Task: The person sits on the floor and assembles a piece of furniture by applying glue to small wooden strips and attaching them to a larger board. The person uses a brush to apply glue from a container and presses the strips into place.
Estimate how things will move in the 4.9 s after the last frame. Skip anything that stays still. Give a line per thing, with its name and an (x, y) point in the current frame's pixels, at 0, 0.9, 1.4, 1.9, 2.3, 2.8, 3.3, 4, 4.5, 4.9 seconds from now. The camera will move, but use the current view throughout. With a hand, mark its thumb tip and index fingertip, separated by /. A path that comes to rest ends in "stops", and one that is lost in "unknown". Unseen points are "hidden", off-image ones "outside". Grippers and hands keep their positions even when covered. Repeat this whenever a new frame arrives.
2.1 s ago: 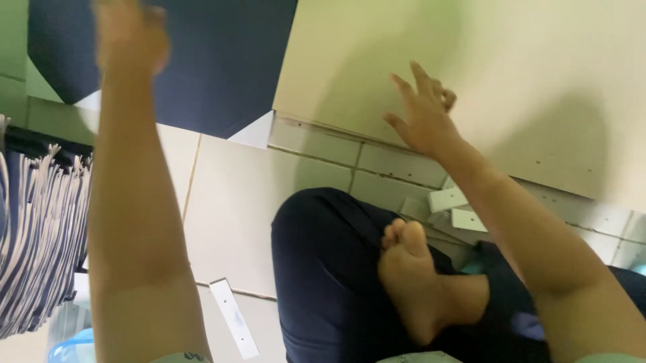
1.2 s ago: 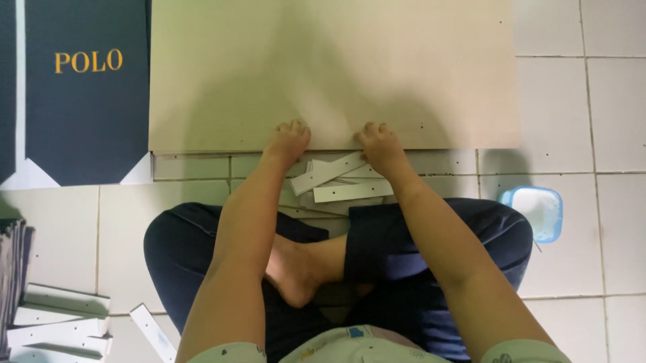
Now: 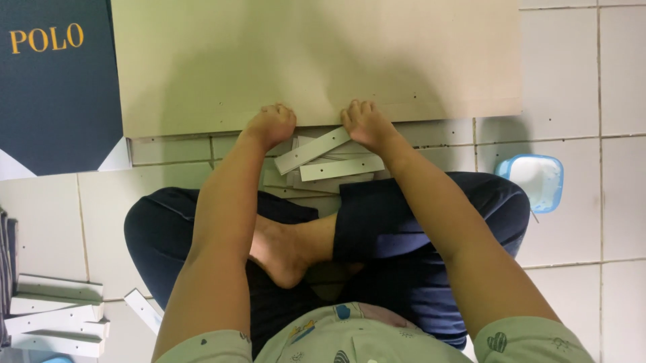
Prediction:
large beige paper sheet: (318, 61) (316, 82) (312, 82) (319, 84) stops
white two-hole cardboard strip: (313, 150) (313, 150) (313, 150) (307, 149) (311, 150) (322, 161) (320, 163) (327, 154) (322, 149) (380, 118)
left hand: (286, 119)/(285, 115) (271, 129)/(278, 121) (255, 136)/(267, 135) (323, 163)/(307, 145) (325, 172)/(312, 143) (321, 173)/(311, 152) (317, 179)/(313, 158) (314, 158)/(313, 156) (316, 161)/(313, 152) (322, 130)/(317, 158)
right hand: (349, 119)/(347, 112) (362, 126)/(354, 118) (365, 125)/(358, 129) (364, 126)/(360, 131) (337, 147)/(329, 138) (327, 164)/(329, 148) (329, 171)/(331, 154) (332, 160)/(337, 154) (336, 157)/(333, 153) (404, 134)/(395, 123)

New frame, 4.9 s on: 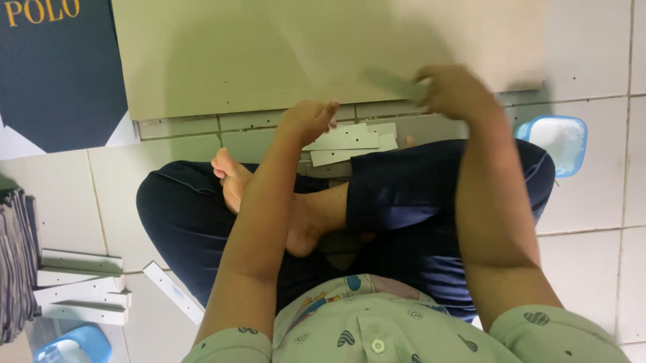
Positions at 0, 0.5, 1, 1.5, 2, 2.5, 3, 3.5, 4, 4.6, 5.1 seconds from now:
large beige paper sheet: (331, 51) (331, 51) (323, 55) (319, 45) (320, 48) (320, 48) (323, 48) (323, 48) (328, 46) stops
white two-hole cardboard strip: (399, 86) (510, 67) (477, 58) (457, 56) (447, 48) (447, 51) (403, 57) (400, 58) (411, 40) (393, 52) (389, 58)
left hand: (338, 101)/(332, 131) (331, 102)/(341, 94) (329, 107)/(340, 112) (337, 103)/(347, 99) (335, 103)/(347, 100) (337, 101)/(348, 100) (338, 100)/(348, 99) (335, 103)/(346, 102) (331, 104)/(343, 106) (326, 109)/(339, 114) (327, 107)/(338, 116)
right hand: (424, 102)/(414, 91) (489, 81)/(505, 73) (455, 66)/(469, 60) (444, 68)/(466, 43) (452, 79)/(451, 56) (456, 78)/(455, 58) (403, 80)/(405, 58) (403, 77)/(405, 69) (396, 70)/(399, 58) (406, 80)/(406, 75) (407, 79)/(403, 76)

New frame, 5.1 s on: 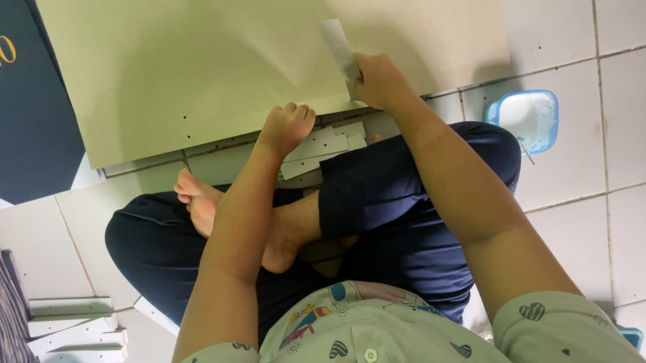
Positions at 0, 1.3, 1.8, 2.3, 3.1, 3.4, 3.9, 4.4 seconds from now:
large beige paper sheet: (278, 61) (282, 55) (282, 60) (285, 55) (280, 61) (270, 70) (270, 70) (236, 64)
white two-hole cardboard strip: (343, 58) (378, 101) (388, 115) (340, 122) (309, 139) (312, 89) (210, 90) (155, 116)
left hand: (287, 118)/(299, 126) (313, 112)/(310, 112) (315, 110)/(311, 111) (312, 104)/(307, 104) (305, 113)/(298, 106) (157, 92)/(154, 82) (132, 156)/(137, 163) (126, 146)/(134, 151)
right hand: (363, 79)/(358, 76) (340, 107)/(347, 96) (376, 106)/(365, 102) (328, 129)/(333, 131) (326, 143)/(326, 143) (361, 114)/(354, 117) (168, 97)/(179, 93) (134, 127)/(123, 119)

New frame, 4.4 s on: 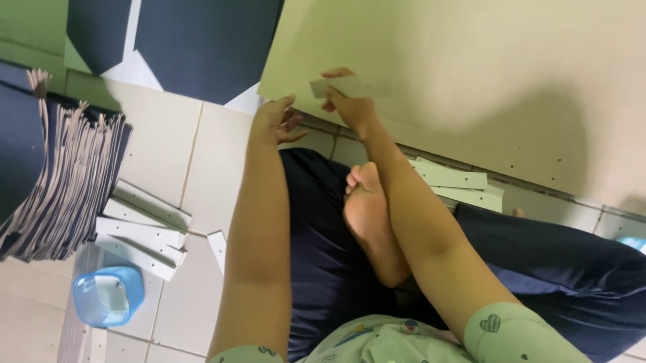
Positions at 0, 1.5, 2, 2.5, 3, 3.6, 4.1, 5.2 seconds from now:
large beige paper sheet: (454, 86) (447, 82) (445, 87) (441, 89) (440, 92) (449, 93) (449, 97) (452, 98)
white two-hole cardboard strip: (351, 88) (366, 95) (361, 98) (347, 104) (360, 96) (375, 94) (371, 95) (393, 91)
left hand: (291, 95)/(287, 101) (295, 90)/(295, 98) (298, 89)/(300, 100) (297, 92)/(287, 99) (304, 96)/(305, 96) (325, 106)/(326, 102) stops
right hand: (327, 86)/(323, 75) (334, 97)/(334, 87) (333, 95)/(332, 85) (328, 95)/(323, 86) (335, 93)/(334, 84) (345, 89)/(346, 78) (341, 92)/(342, 81) (360, 86)/(352, 77)

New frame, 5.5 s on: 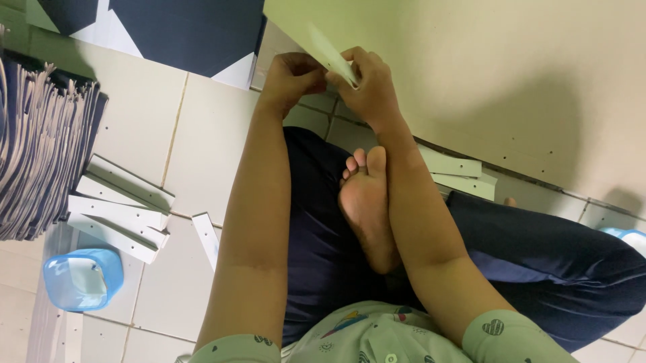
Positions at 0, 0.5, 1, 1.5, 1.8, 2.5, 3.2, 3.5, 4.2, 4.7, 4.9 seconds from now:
large beige paper sheet: (459, 83) (471, 82) (467, 82) (466, 82) (464, 82) (447, 84) (477, 69) stops
white two-hole cardboard strip: (333, 55) (347, 50) (333, 51) (329, 56) (328, 57) (346, 34) (452, 66) (570, 139) outside outside outside
thin glue brush: hidden hidden hidden hidden hidden hidden hidden hidden (635, 288) outside outside
left hand: (327, 74)/(326, 73) (330, 61)/(329, 63) (328, 63)/(330, 61) (328, 65)/(324, 66) (327, 66)/(324, 66) (263, 88)/(273, 79) (261, 87)/(239, 87) (363, 68)/(365, 55) outside outside outside
right hand: (336, 71)/(342, 68) (342, 61)/(347, 74) (339, 64)/(342, 67) (345, 72)/(335, 65) (347, 74)/(334, 66) (337, 67)/(337, 67) (446, 94)/(433, 94) (572, 155)/(545, 144) outside (636, 288)/(642, 291) outside

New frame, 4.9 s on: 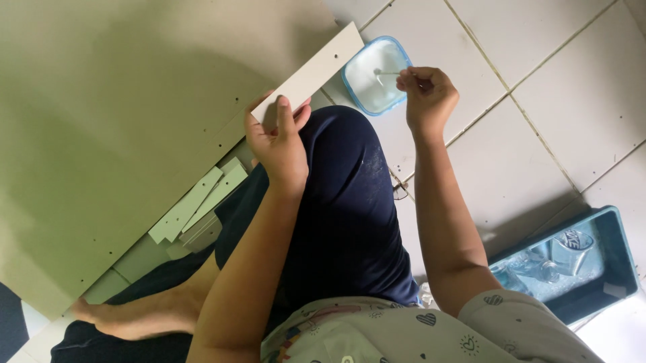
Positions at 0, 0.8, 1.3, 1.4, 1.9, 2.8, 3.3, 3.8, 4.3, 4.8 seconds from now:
white two-hole cardboard strip: (308, 75) (310, 78) (328, 91) (343, 119) (343, 131) (340, 134) (342, 133) (327, 128) stops
thin glue brush: (394, 74) (384, 56) (418, 72) (399, 98) (346, 162) (369, 136) (358, 148) (435, 73) (395, 74) (397, 74)
left hand: (284, 100)/(275, 95) (290, 101)/(281, 94) (298, 117)/(297, 101) (303, 140)/(309, 124) (304, 164)/(309, 147) (304, 163)/(311, 149) (304, 163)/(310, 150) (295, 169)/(297, 151) (290, 169)/(274, 155) (290, 168)/(284, 152)
right hand: (404, 72)/(407, 72) (403, 51)/(406, 71) (478, 60)/(471, 82) (458, 87)/(462, 106) (371, 168)/(386, 185) (391, 128)/(406, 158) (405, 122)/(415, 137) (478, 71)/(475, 87) (414, 62)/(418, 78) (425, 64)/(428, 78)

